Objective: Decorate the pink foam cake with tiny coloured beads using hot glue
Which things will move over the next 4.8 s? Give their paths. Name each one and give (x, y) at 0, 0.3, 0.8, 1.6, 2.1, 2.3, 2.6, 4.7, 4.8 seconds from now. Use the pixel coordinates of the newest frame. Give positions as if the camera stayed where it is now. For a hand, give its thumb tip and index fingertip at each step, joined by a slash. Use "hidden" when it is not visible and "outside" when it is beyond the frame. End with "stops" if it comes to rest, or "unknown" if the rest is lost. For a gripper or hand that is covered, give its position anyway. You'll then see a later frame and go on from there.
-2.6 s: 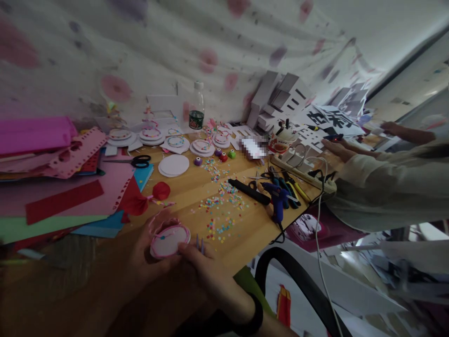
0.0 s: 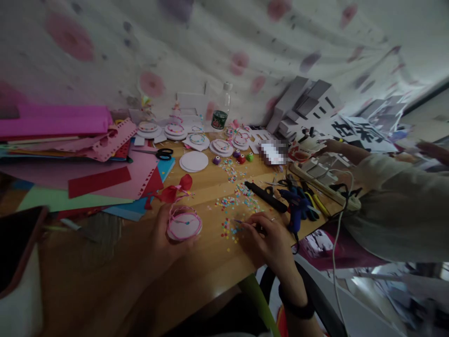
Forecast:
pink foam cake with spiral and red bow: (184, 225) (183, 225) (183, 225) (183, 225) (185, 226) (185, 227) hidden (193, 248) (193, 249)
small tweezers: (245, 223) (243, 225) (245, 228) (243, 234) (246, 234) (245, 230) (236, 229) (235, 226) (233, 226)
right hand: (245, 222)/(246, 228) (242, 224)/(242, 228) (244, 228)/(244, 233) (238, 234)/(237, 240) (243, 232)/(242, 236) (242, 228)/(243, 234) (233, 228)/(234, 233) (231, 226)/(230, 230) (229, 227)/(229, 229)

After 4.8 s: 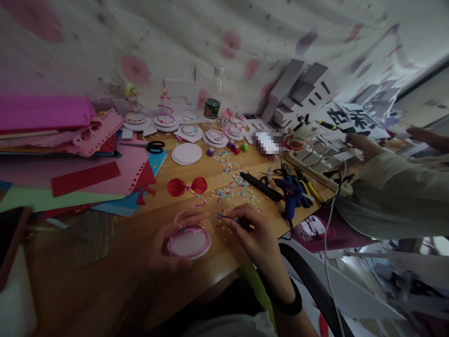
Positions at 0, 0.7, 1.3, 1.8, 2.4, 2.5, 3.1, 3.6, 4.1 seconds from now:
pink foam cake with spiral and red bow: (189, 242) (190, 247) (189, 243) (188, 235) (188, 228) stops
small tweezers: (229, 217) (226, 222) (226, 221) (210, 229) (204, 225) stops
right hand: (225, 218)/(225, 220) (220, 220)/(223, 225) (222, 220)/(225, 225) (211, 228)/(214, 238) (206, 225)/(209, 234) (205, 225)/(209, 234) (205, 223)/(207, 232) (208, 223)/(210, 232) (204, 225)/(206, 234)

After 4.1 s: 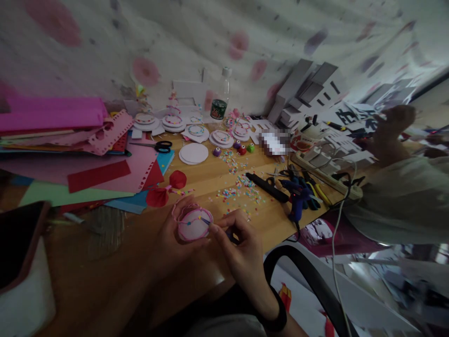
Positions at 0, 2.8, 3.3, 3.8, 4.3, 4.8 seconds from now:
small tweezers: (210, 224) (242, 219) hidden hidden hidden hidden
blue hot glue gun: (297, 194) (297, 194) (301, 195) (326, 195) (255, 231) (241, 235)
left hand: (206, 235)/(191, 197) (196, 223)/(184, 191) (202, 230)/(187, 193) (200, 233)/(194, 198) (199, 233)/(197, 204) (200, 234)/(197, 203)
right hand: (212, 224)/(214, 232) (229, 211)/(231, 230) (295, 196)/(299, 204) (307, 193)/(310, 199) (248, 238)/(246, 233) (236, 240)/(237, 236)

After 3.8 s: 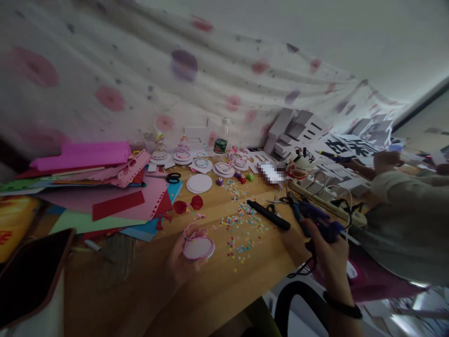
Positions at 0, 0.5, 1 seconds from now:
blue hot glue gun: (320, 221) (255, 255) (243, 261)
right hand: (303, 219)/(308, 226) (249, 263)/(248, 260) (239, 267)/(239, 263)

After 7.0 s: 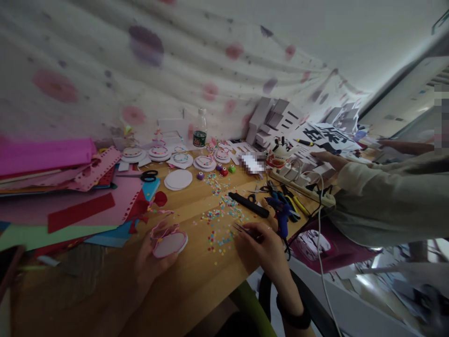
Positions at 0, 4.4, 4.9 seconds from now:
small tweezers: (245, 230) (242, 234) (198, 245)
right hand: (242, 230)/(241, 229) (238, 235)/(237, 236) (194, 247)/(197, 250)

